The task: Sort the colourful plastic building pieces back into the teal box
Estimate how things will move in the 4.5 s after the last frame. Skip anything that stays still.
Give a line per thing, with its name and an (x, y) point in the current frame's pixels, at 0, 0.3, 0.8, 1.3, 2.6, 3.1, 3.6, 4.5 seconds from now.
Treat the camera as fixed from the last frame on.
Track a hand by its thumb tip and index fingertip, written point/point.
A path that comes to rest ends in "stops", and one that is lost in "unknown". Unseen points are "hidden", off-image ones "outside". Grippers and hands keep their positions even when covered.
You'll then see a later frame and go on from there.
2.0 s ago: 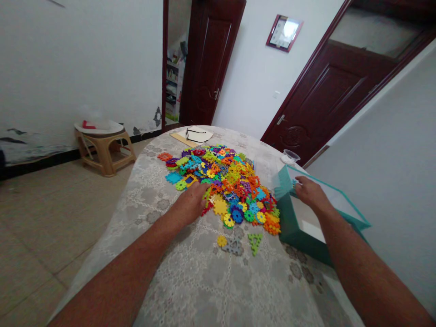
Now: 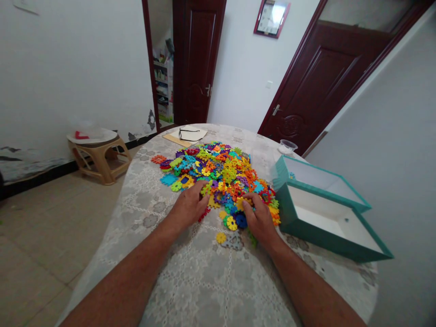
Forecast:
yellow toothed square piece: (242, 204) (238, 206) (296, 172) hidden hidden hidden hidden hidden
lime green triangle piece: (253, 240) (253, 240) (253, 240) (253, 240) (233, 207) (224, 200) (237, 218) (258, 199)
red triangle piece: (204, 214) (204, 214) (204, 214) (204, 214) hidden hidden hidden (212, 203)
left hand: (206, 196)/(210, 185) (202, 194)/(206, 187) (194, 187)/(195, 185) (199, 193)/(200, 196) (200, 215)/(207, 209) (203, 213)/(207, 209) (204, 215)/(211, 212) (208, 213)/(213, 211)
right hand: (245, 202)/(242, 199) (241, 204)/(238, 200) (299, 172)/(295, 166) (292, 181)/(286, 176) (237, 208)/(236, 210) (230, 201)/(226, 202) (241, 222)/(237, 223) (256, 204)/(254, 197)

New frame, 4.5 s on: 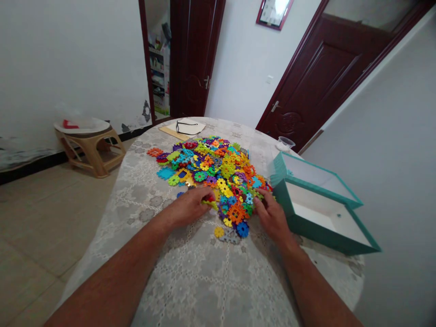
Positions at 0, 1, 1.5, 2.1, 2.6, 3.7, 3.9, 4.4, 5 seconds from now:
red triangle piece: (211, 198) (208, 214) (208, 215) (210, 214) (209, 214) (209, 213) (209, 214) (209, 213) (206, 214)
orange square window piece: (237, 213) (234, 214) (235, 215) (230, 220) (229, 226) stops
left hand: (206, 208)/(211, 206) (200, 220)/(205, 214) (203, 219)/(206, 215) (205, 220)/(210, 214) (201, 220)/(211, 214) (200, 219)/(206, 213) (200, 219)/(210, 212) (201, 219)/(208, 215) (197, 220)/(202, 217)
right hand: (255, 200)/(253, 192) (239, 206)/(231, 201) (241, 213)/(239, 204) (236, 215)/(239, 215) (246, 199)/(241, 198) (233, 197)/(231, 193) (236, 195)/(236, 189) (242, 185)/(241, 182) (212, 187)/(208, 186)

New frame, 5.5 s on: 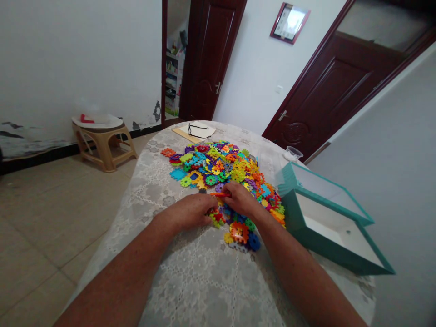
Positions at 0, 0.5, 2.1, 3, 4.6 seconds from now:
purple square frame piece: hidden hidden (228, 212) (228, 213) (216, 208)
left hand: (209, 222)/(212, 217) (207, 220)/(215, 208) (223, 200)/(221, 196) (220, 218)/(229, 210) (208, 211)/(222, 209)
right hand: (224, 197)/(222, 196) (226, 211)/(225, 208) (269, 165)/(270, 164) (260, 195)/(256, 191) (248, 205)/(245, 201)

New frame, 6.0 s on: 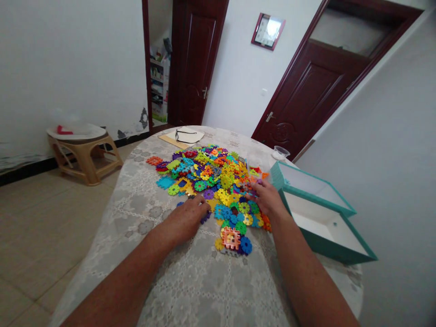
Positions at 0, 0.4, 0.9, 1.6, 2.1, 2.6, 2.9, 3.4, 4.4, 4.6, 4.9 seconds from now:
grey perforated piece: (231, 252) (231, 252) (231, 252) (231, 252) (231, 252) (231, 252) (231, 252) (231, 252) (248, 207) (248, 205) (251, 199)
orange square window piece: (231, 238) (231, 238) (231, 238) (229, 237) (247, 204) (237, 216) (230, 219) (212, 207) (207, 213) stops
purple square frame piece: (206, 216) (206, 216) (206, 213) (212, 215) (212, 214) (211, 212) (216, 214) (207, 197) hidden hidden hidden
right hand: (250, 183)/(253, 184) (249, 183)/(252, 182) (265, 159)/(267, 158) (231, 250)/(225, 229) (248, 208)/(244, 198) (235, 226)/(235, 207) (227, 230)/(228, 209) (241, 254)/(236, 242) (252, 206)/(249, 209) (246, 206)/(247, 208) (252, 202)/(246, 200)

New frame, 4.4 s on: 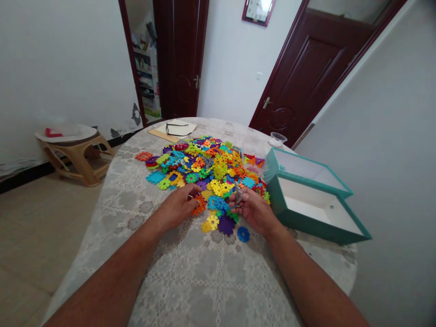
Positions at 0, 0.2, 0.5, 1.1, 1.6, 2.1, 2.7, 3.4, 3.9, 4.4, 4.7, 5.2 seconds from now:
grey perforated piece: (238, 196) (239, 195) (242, 188) (231, 181) (254, 176) (301, 162) hidden hidden hidden hidden hidden hidden
orange square window piece: (198, 205) (199, 204) (198, 203) (204, 202) (249, 178) hidden hidden hidden hidden hidden hidden hidden
purple toothed square piece: (227, 225) (227, 225) (227, 225) (227, 225) (227, 225) (227, 225) (226, 223) (233, 210) (229, 215) (262, 190) (291, 170) hidden
light blue toothed square piece: (216, 203) (216, 203) (216, 203) (216, 203) (216, 203) (216, 203) (214, 204) (219, 200) (224, 209) (265, 182) (283, 170) hidden
left hand: (196, 202)/(204, 194) (196, 201)/(203, 193) (196, 201)/(203, 195) (200, 200)/(204, 189) (209, 204)/(211, 196) (205, 208)/(213, 198) (200, 208)/(216, 198) (213, 209)/(221, 189) (223, 222)/(232, 199) (214, 224)/(220, 216) (207, 210)/(211, 212) (199, 209)/(211, 201)
right hand: (241, 195)/(239, 199) (236, 195)/(238, 197) (243, 191)/(238, 189) (229, 186)/(227, 176) (256, 182)/(254, 174) (296, 162)/(296, 155) (226, 229)/(225, 214) (234, 205)/(234, 202) (230, 206)/(229, 203) (259, 190)/(259, 187) (292, 173)/(290, 167) (295, 166)/(294, 159)

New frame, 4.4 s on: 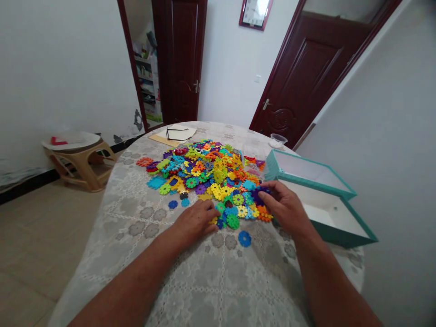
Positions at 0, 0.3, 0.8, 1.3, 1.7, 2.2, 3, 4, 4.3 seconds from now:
purple toothed square piece: (260, 194) (290, 173) hidden hidden hidden hidden hidden hidden hidden
light blue toothed square piece: (265, 184) (283, 172) hidden hidden hidden hidden hidden hidden hidden
green and blue gear bunch: (231, 213) (231, 213) (231, 213) (231, 217) (234, 219) (282, 196) hidden hidden hidden
left hand: (215, 229)/(220, 221) (207, 214)/(212, 216) (199, 215)/(212, 206) (205, 213)/(211, 206) (210, 220)/(216, 211) stops
right hand: (259, 194)/(258, 191) (291, 176)/(290, 170) (295, 168)/(294, 161) (230, 228)/(224, 208) (232, 223)/(231, 220) (274, 196)/(278, 195) (248, 208)/(249, 192) (243, 207)/(244, 209) (247, 205)/(244, 203)

